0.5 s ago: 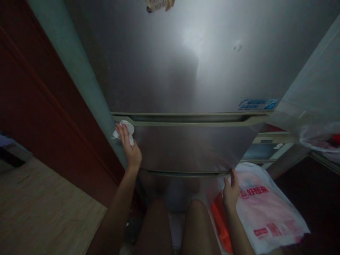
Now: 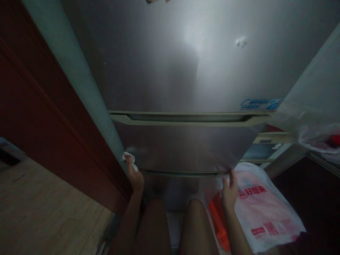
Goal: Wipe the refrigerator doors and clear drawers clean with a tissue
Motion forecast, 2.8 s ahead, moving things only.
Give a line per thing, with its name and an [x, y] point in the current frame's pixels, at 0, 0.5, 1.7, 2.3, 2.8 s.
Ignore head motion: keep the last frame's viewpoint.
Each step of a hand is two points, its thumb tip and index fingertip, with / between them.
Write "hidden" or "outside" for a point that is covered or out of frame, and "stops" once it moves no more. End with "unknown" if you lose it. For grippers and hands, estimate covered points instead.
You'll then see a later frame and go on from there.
white tissue: [130, 160] [125, 153] [138, 162] [140, 163] hidden
left hand: [137, 166]/[128, 155] [131, 153]/[126, 146] [148, 168]/[136, 158] [148, 174]/[140, 158] unknown

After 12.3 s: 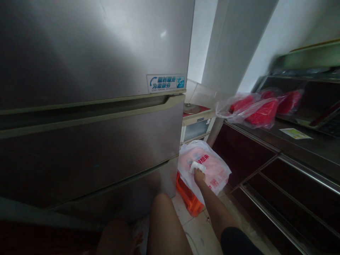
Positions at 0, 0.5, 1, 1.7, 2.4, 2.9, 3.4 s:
white tissue: [198, 167] [193, 165] [169, 174] outside outside outside [29, 224]
right hand: [193, 174]/[195, 170] [193, 166]/[194, 164] [184, 172]/[181, 166] [112, 174]/[98, 173] [108, 172]/[98, 171] [104, 176]/[97, 177] [113, 175]/[107, 178]

